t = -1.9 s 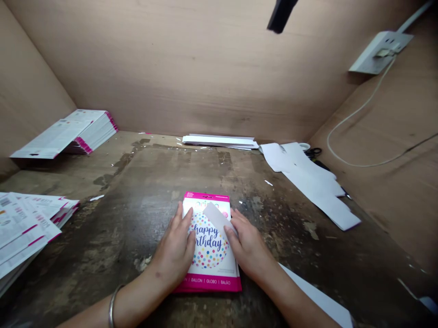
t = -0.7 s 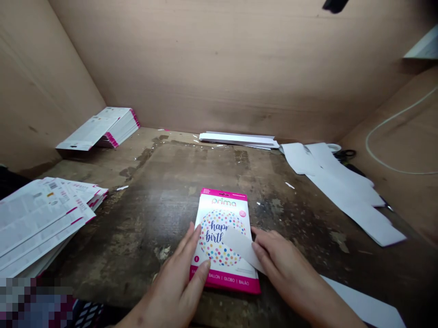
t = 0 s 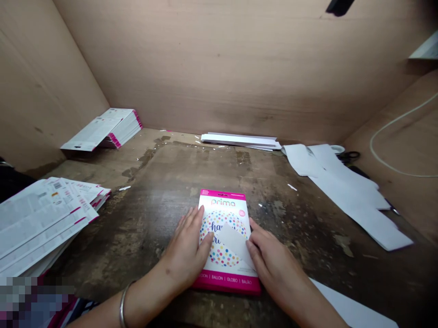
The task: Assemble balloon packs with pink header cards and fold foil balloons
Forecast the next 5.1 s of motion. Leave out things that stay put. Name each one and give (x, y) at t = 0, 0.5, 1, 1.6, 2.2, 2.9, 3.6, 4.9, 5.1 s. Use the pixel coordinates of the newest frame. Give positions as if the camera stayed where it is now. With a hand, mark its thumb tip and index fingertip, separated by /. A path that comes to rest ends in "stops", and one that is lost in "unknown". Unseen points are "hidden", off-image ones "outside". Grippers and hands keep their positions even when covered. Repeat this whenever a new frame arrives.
stack of pink birthday balloon packs: (224, 239) (224, 238) (224, 239) (224, 239) (220, 239) (242, 251) (234, 246) (243, 241) (239, 245)
white paper band strip: (237, 246) (261, 224) (264, 243) (281, 239) (272, 238) (300, 242) (271, 232) (243, 231) (232, 232)
left hand: (207, 234)/(201, 210) (187, 228)/(191, 211) (201, 255)/(211, 240) (212, 260)/(218, 243) (200, 222)/(197, 209) (232, 236)/(222, 215) (228, 231)/(214, 212) (208, 225)/(224, 233) (206, 225)/(209, 225)
right hand: (248, 240)/(245, 250) (256, 215)/(259, 228) (225, 220)/(235, 232) (231, 230)/(226, 221) (230, 264)/(219, 237) (267, 221)/(257, 213) (241, 264)/(235, 237) (268, 240)/(253, 226) (256, 239)/(244, 230)

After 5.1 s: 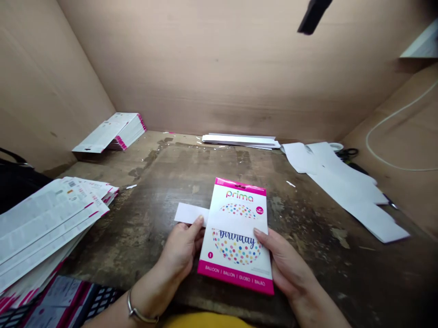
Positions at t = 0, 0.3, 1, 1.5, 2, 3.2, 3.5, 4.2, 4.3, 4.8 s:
white paper band strip: (231, 223) (228, 223) (231, 228) (231, 227) (224, 228) (228, 226) stops
left hand: (207, 217)/(210, 218) (204, 215)/(206, 221) (213, 223)/(215, 228) (217, 219)/(218, 221) (216, 222)/(218, 222) (216, 244)/(224, 228) (219, 240)/(222, 222) (216, 222)/(217, 225) (217, 225)/(219, 227) (217, 229)/(220, 232)
right hand: (253, 229)/(242, 222) (244, 227)/(238, 221) (254, 238)/(255, 222) (213, 248)/(212, 221) (232, 261)/(226, 232) (225, 265)/(222, 235) (226, 264)/(228, 235) (226, 263)/(226, 244) stops

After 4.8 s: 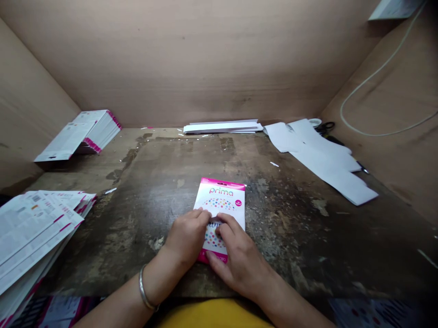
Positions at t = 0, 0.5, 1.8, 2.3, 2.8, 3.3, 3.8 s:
white barcode sticker: outside outside outside outside (325, 245) (219, 211) (219, 214)

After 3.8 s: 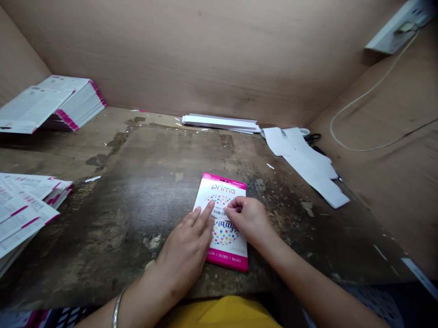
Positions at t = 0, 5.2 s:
left hand: (205, 236)/(214, 220) (64, 102)/(58, 97)

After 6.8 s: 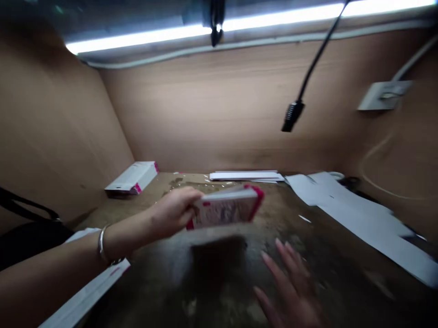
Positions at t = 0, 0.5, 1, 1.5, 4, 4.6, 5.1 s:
stack of pink birthday balloon packs: (224, 207) (258, 273) (249, 281) (243, 290) hidden (245, 294) (245, 294)
white paper band strip: hidden hidden hidden hidden (271, 197) (283, 276) (314, 306)
left hand: (191, 209)/(206, 206) (227, 257)/(217, 218) (232, 290)/(226, 284) (231, 291)/(233, 268) (238, 183)/(235, 187) (235, 247)/(231, 237) (233, 264)/(233, 261)
right hand: (269, 288)/(269, 259) (268, 271)/(261, 277) (258, 299)/(247, 290) (253, 277)/(247, 270) unknown

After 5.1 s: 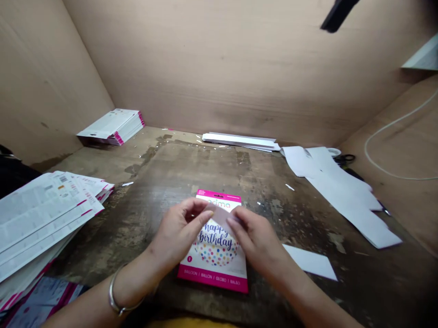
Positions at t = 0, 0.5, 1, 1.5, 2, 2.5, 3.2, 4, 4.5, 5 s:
stack of pink birthday balloon packs: (216, 239) (217, 239) (218, 239) (216, 235) (216, 234) (223, 250) (217, 241) (221, 241) (225, 238) (224, 236)
white paper band strip: (281, 252) (271, 249) (268, 246) (262, 241) (272, 244) (265, 253) (250, 231) (223, 236) (225, 237) (219, 227)
left hand: (210, 214)/(211, 212) (200, 258)/(208, 250) (196, 258)/(203, 248) (196, 251)/(204, 245) (215, 221)/(207, 219) (217, 236)/(209, 217) (213, 226)/(200, 208) (216, 230)/(203, 208) (203, 226)/(201, 210) (192, 219)/(196, 220)
right hand: (233, 218)/(235, 229) (217, 219)/(221, 229) (214, 221)/(218, 230) (223, 256)/(212, 239) (226, 255)/(214, 238) (257, 214)/(255, 204) (262, 230)/(256, 211) (245, 230)/(241, 213) (248, 232)/(236, 219) (240, 230)/(231, 221)

